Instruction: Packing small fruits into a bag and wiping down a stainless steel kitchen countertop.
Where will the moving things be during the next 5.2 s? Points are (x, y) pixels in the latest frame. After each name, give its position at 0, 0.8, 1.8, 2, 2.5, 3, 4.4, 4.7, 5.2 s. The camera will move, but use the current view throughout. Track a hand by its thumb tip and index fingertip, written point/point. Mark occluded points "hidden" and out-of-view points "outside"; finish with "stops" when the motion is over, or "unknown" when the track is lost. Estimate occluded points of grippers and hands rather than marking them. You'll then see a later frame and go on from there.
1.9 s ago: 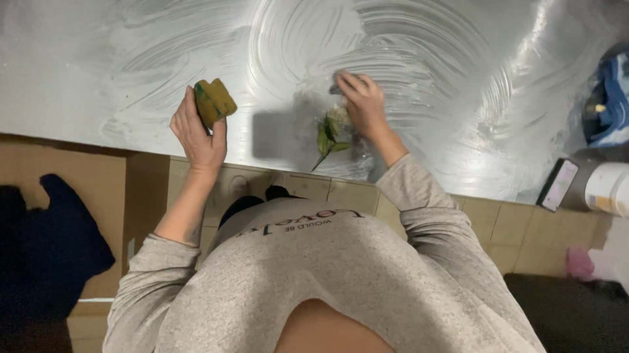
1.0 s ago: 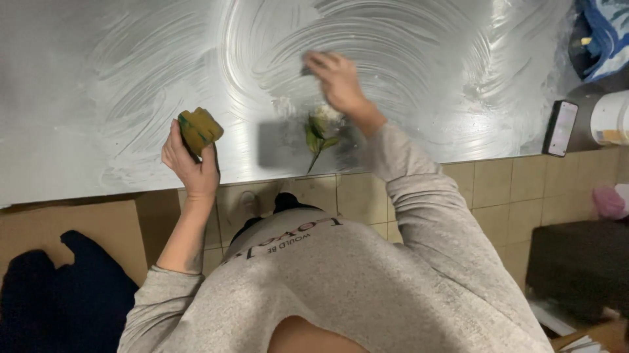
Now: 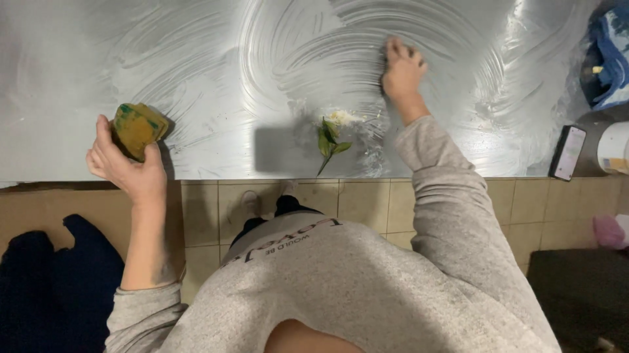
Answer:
yellow and green sponge: (140, 128) (133, 128) (153, 122) stops
steel wool scourer: (392, 51) (394, 56) (428, 106) (459, 121) (334, 109) (418, 145) (367, 123) (331, 116) (347, 98)
green leafy sprig: (329, 146) (329, 146) (337, 147) (333, 142) (283, 141) (253, 128) (224, 116) stops
left hand: (147, 146)/(102, 123) (144, 146)/(95, 119) (335, 176)/(335, 154) (330, 166)/(341, 151) (275, 154)/(278, 141) (248, 141)/(245, 130) (123, 135)/(101, 119) stops
right hand: (388, 68)/(383, 43) (389, 68)/(381, 46) (432, 117)/(426, 98) (454, 127)/(460, 110) (339, 128)/(334, 102) (412, 149)/(417, 131) (358, 138)/(356, 116) (337, 130)/(333, 107) (346, 116)/(341, 93)

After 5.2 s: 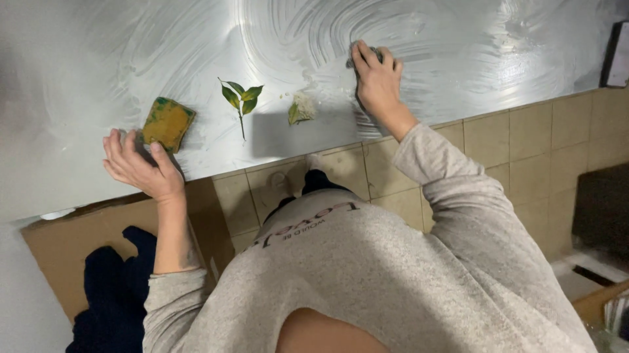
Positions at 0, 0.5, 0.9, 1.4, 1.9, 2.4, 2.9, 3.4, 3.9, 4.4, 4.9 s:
steel wool scourer: (363, 57) (369, 74) (345, 68) (430, 62) (316, 79) (369, 8) outside (386, 58) (363, 90) (407, 75) (292, 98)
small leaf with pale food scraps: (299, 109) (299, 109) (299, 109) (299, 109) (299, 109) (299, 109) (299, 109) (299, 109) (299, 109) (299, 109) (280, 117)
right hand: (364, 77)/(355, 53) (372, 88)/(362, 64) (348, 80)/(336, 60) (425, 81)/(424, 53) (338, 90)/(317, 69) (379, 29)/outside outside (396, 71)/(387, 47) (364, 111)/(363, 81) (403, 89)/(404, 64) (295, 118)/(291, 86)

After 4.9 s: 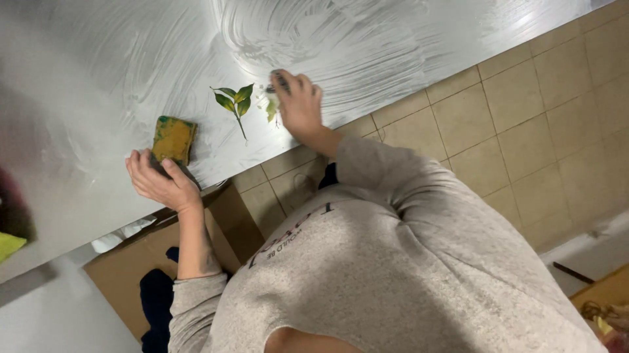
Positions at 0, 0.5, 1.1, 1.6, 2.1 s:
steel wool scourer: (278, 85) (454, 20) outside outside outside
left hand: (165, 157)/(144, 150) (163, 158)/(144, 153) (234, 119)/(206, 114) (297, 60)/(269, 55) (290, 154)/(269, 155)
right hand: (286, 105)/(274, 74) (449, 36)/(456, 10) outside outside outside

